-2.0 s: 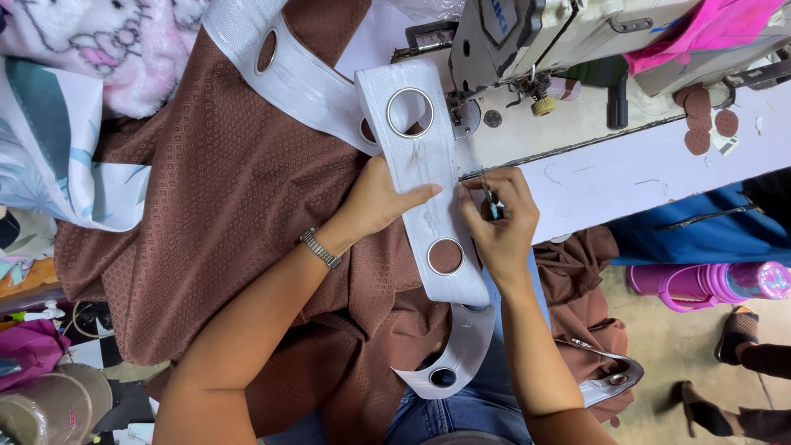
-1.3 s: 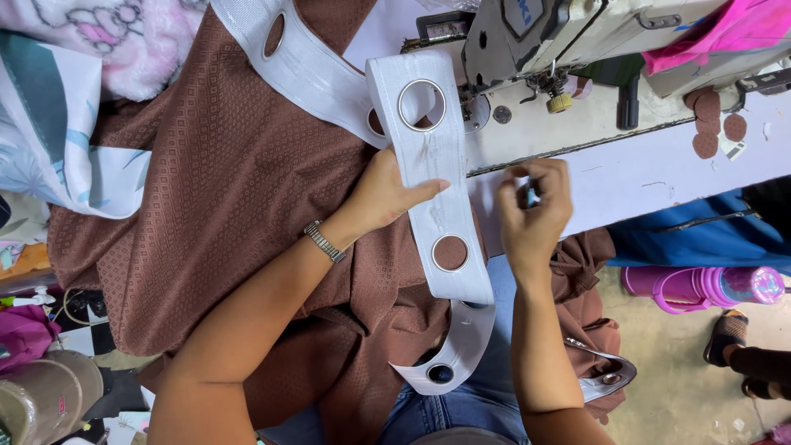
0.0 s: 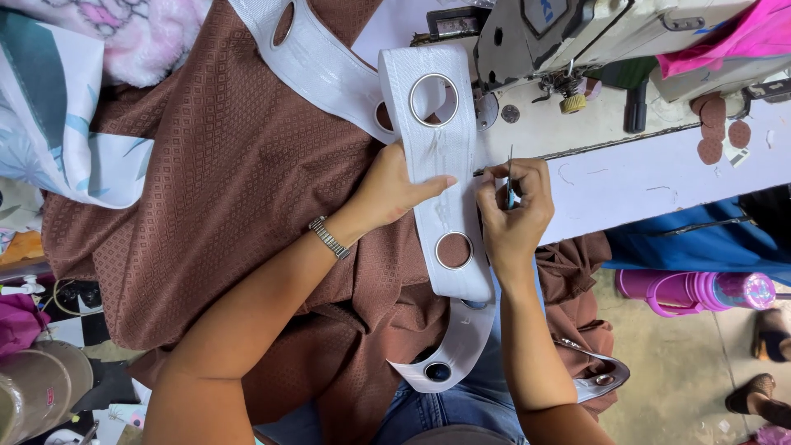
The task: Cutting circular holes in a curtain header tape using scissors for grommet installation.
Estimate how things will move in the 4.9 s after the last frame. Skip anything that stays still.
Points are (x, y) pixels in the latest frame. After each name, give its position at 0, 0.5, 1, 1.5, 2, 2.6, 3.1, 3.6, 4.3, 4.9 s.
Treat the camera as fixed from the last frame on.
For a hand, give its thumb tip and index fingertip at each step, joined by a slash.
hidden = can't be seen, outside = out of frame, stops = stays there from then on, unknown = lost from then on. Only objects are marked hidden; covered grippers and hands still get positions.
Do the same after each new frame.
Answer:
blue thread snips: (509, 185) (495, 189) (495, 187) (497, 191) (495, 189) (537, 191) (498, 184) (498, 182) (501, 185) (493, 180)
right hand: (494, 175)/(497, 175) (477, 171)/(481, 175) (479, 175)/(483, 177) (478, 174)/(480, 173) (480, 175)/(482, 176) (516, 171)/(519, 171) (478, 166)/(482, 167) (482, 172)/(485, 173) (484, 170)/(486, 167) (477, 168)/(482, 169)

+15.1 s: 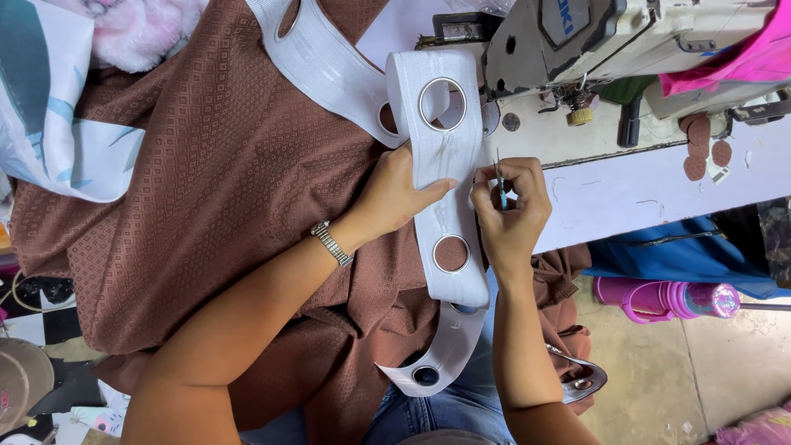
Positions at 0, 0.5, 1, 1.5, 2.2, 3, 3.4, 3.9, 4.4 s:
left hand: (450, 178)/(435, 151) (452, 177)/(435, 156) (454, 175)/(436, 153) (453, 175)/(435, 154) (453, 179)/(435, 154) (454, 177)/(437, 152) (451, 180)/(437, 154) (454, 177)/(437, 156) (468, 170)/(459, 145)
right hand: (484, 172)/(487, 174) (477, 168)/(480, 172) (488, 173)/(490, 173) (480, 171)/(483, 171) (484, 174)/(488, 175) (485, 170)/(487, 169) (478, 167)/(482, 168) (499, 174)/(502, 173) (464, 189)/(481, 180)

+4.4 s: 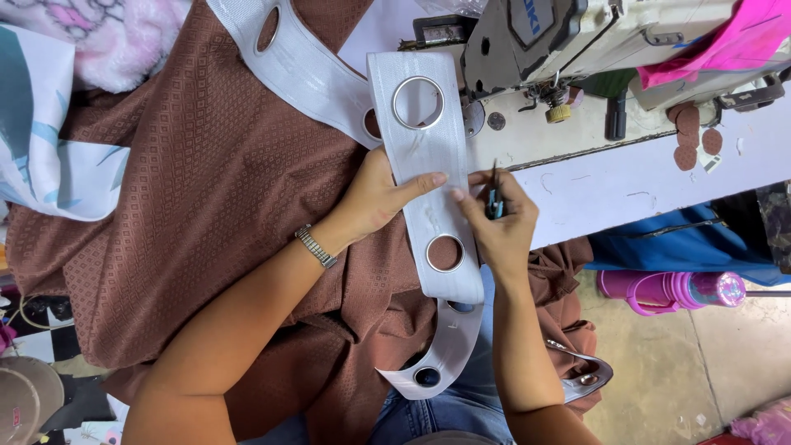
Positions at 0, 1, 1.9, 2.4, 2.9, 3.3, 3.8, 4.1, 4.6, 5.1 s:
blue thread snips: (494, 197) (477, 220) (471, 213) (470, 217) (478, 208) (476, 218) (471, 219) (474, 216) (480, 221) (469, 220)
left hand: (451, 172)/(442, 148) (422, 203)/(434, 169) (430, 193)/(438, 148) (432, 193)/(441, 152) (432, 196)/(441, 156) (433, 197)/(442, 154) (436, 197)/(444, 158) (433, 196)/(440, 158) (434, 199)/(443, 160) (436, 201)/(444, 165)
right hand: (450, 191)/(467, 180) (430, 228)/(436, 220) (440, 217)/(445, 216) (437, 221)/(443, 219) (447, 208)/(453, 209) (441, 220)/(447, 221) (436, 223)/(444, 223) (440, 218)/(450, 220) (441, 223)/(448, 223) (437, 224)/(446, 224)

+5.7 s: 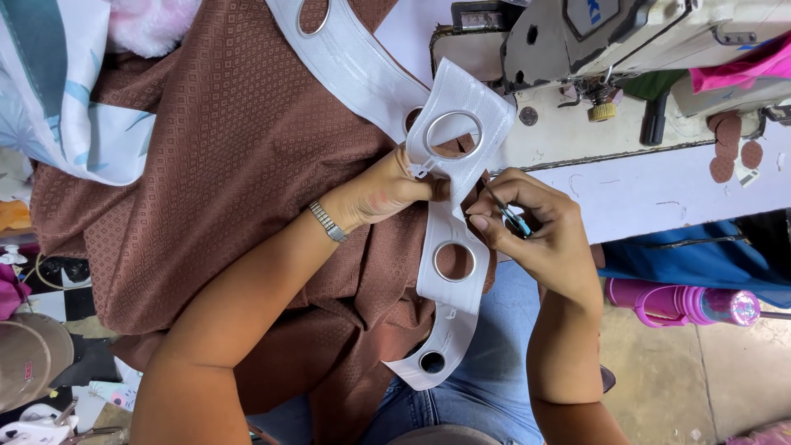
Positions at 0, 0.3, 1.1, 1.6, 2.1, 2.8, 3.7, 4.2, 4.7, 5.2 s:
brown curtain with white grommet header tape: (335, 166) (335, 165) (337, 168) (338, 172) (336, 172) (333, 173) (328, 186) (344, 166) (350, 161) (354, 158)
blue thread snips: (509, 214) (503, 210) (541, 186) (519, 192) (517, 187) (526, 184) (620, 164) stops
left hand: (464, 191)/(476, 153) (464, 191)/(474, 155) (461, 165)/(468, 145) (470, 155)/(474, 140) (472, 153)/(470, 149) (471, 152)/(463, 157) (419, 265)/(406, 269) (480, 136)/(457, 72) (485, 80)/(486, 24) (480, 77)/(493, 36)
right hand: (469, 216)/(473, 213) (464, 217)/(472, 218) (500, 185)/(509, 179) (480, 181)/(492, 175) (485, 169)/(493, 165) (502, 169)/(507, 168) (482, 240)/(493, 229) (524, 255)/(524, 212) (514, 215)/(508, 175) (511, 202)/(508, 167)

